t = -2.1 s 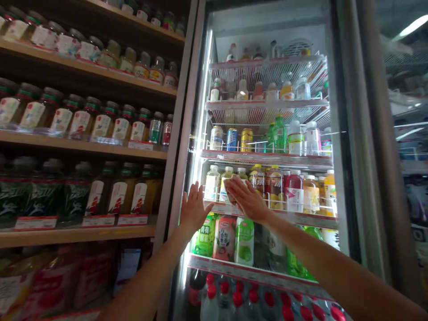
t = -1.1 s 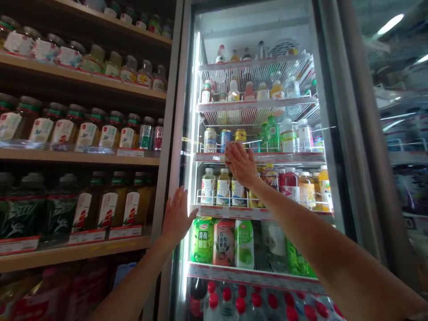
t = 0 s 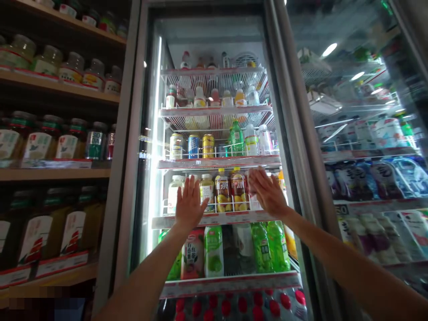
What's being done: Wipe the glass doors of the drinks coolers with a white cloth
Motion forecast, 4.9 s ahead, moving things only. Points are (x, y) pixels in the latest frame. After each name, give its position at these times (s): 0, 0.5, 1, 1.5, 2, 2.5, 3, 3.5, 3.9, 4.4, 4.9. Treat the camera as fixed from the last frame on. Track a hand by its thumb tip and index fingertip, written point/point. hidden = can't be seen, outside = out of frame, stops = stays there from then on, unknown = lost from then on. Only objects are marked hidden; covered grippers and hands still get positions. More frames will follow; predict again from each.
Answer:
white cloth: (255, 179) (270, 173) (282, 188) (258, 210) (232, 230) (234, 227) (242, 222) (236, 233) (227, 232) (208, 233) (217, 217)
left hand: (207, 197)/(199, 179) (218, 210)/(212, 190) (221, 222)/(217, 202) (214, 231)/(211, 211) (202, 236)/(198, 217) (203, 253)/(201, 231) (212, 264)/(208, 239) (214, 286)/(210, 256) (199, 285)/(196, 259) (211, 268)/(210, 244) (230, 226)/(227, 213)
right hand: (256, 191)/(248, 176) (269, 187)/(266, 171) (282, 201)/(281, 184) (263, 225)/(251, 211) (240, 238)/(224, 228) (237, 241)/(224, 229) (246, 243)/(235, 228) (240, 258)/(227, 241) (233, 263)/(218, 247) (213, 247)/(207, 231) unknown

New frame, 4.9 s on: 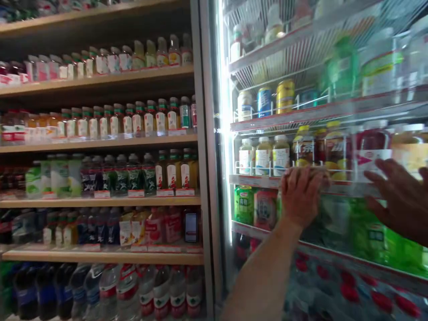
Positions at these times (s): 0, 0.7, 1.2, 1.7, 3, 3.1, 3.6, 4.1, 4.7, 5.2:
white cloth: (306, 178) (314, 207) (311, 199) (293, 199) (299, 175) (260, 160) (261, 160) (251, 171) (243, 178) (261, 190)
left hand: (328, 191)/(323, 176) (303, 213)/(310, 198) (301, 205)/(308, 191) (287, 205)/(292, 192) (295, 182)/(296, 167) (270, 172)/(263, 158) (274, 171)/(265, 157) (267, 181)/(258, 168) (257, 190)/(248, 177) (271, 206)/(268, 191)

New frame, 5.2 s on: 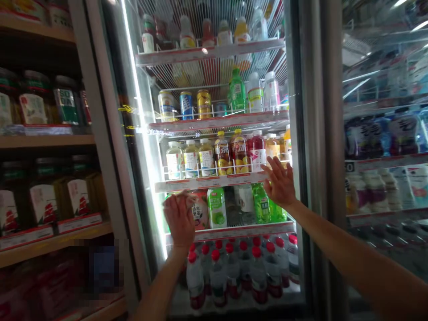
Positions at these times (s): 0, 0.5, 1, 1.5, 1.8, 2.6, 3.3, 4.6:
white cloth: (182, 199) (188, 206) (190, 213) (220, 224) (175, 202) (180, 166) (209, 174) (221, 166)
left hand: (193, 212)/(188, 198) (192, 216)/(188, 202) (192, 224)/(187, 210) (209, 230)/(216, 217) (186, 215)/(182, 201) (193, 182)/(191, 167) (207, 184)/(213, 172) (220, 174)/(220, 159)

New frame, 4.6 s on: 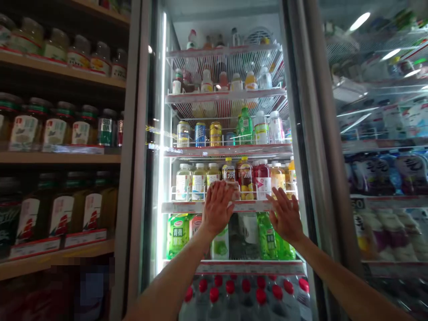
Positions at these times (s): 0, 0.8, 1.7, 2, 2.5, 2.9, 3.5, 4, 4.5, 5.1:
white cloth: (228, 191) (199, 191) (278, 219) (292, 194) (281, 210) (252, 226) (230, 291) (202, 277) (158, 247) (204, 247)
left hand: (227, 199)/(228, 184) (207, 203)/(190, 180) (210, 226)/(200, 207) (211, 243)/(204, 223) (210, 265)/(207, 244) (209, 269)/(207, 247) unknown
right hand: (270, 209)/(266, 194) (212, 197)/(205, 188) (288, 235)/(282, 218) (301, 220)/(298, 203) (287, 237)/(281, 221) (264, 246)/(251, 231) (241, 285)/(226, 275) (213, 287)/(197, 277) (167, 270)/(153, 259) (215, 254)/(200, 244)

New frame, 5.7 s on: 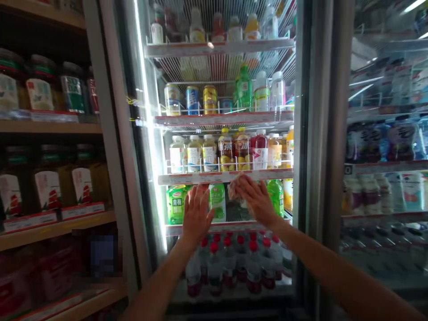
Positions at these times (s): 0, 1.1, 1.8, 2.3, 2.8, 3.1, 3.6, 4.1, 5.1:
white cloth: (236, 188) (276, 187) (266, 157) (228, 178) (217, 177) (238, 145) (186, 166) (148, 193) (295, 122)
left hand: (213, 208)/(210, 191) (212, 202)/(209, 185) (189, 197)/(183, 183) (188, 196)/(181, 183) (182, 195)/(175, 181) (171, 194)/(162, 180) (152, 198)/(143, 184) (134, 201)/(123, 185) (190, 162)/(182, 147)
right hand: (247, 202)/(235, 193) (285, 192)/(283, 177) (264, 178)/(261, 162) (241, 186)/(233, 173) (231, 183)/(220, 171) (236, 166)/(231, 151) (198, 177)/(184, 166) (162, 191)/(144, 187) (287, 141)/(287, 123)

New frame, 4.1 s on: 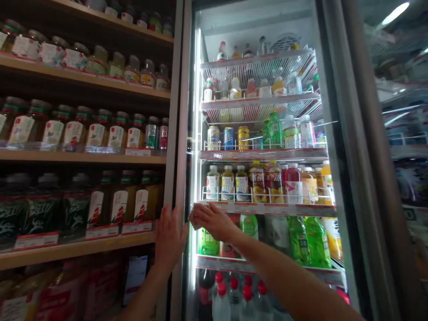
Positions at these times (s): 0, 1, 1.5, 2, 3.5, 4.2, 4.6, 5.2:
white cloth: (195, 217) (334, 159) (304, 153) (292, 160) (312, 171) (304, 202) (323, 232) (304, 190)
left hand: (184, 222)/(177, 206) (232, 191)/(226, 177) (231, 193)/(221, 179) (232, 197)/(221, 180) (234, 209)/(222, 191) (234, 216)/(223, 198) (237, 221)/(225, 203) (236, 227)/(227, 210)
right hand: (206, 216)/(192, 210) (327, 176)/(325, 159) (300, 170)/(296, 155) (299, 175)/(293, 159) (315, 194)/(308, 178) (317, 212)/(302, 200) (339, 240)/(324, 222) (310, 215)/(304, 198)

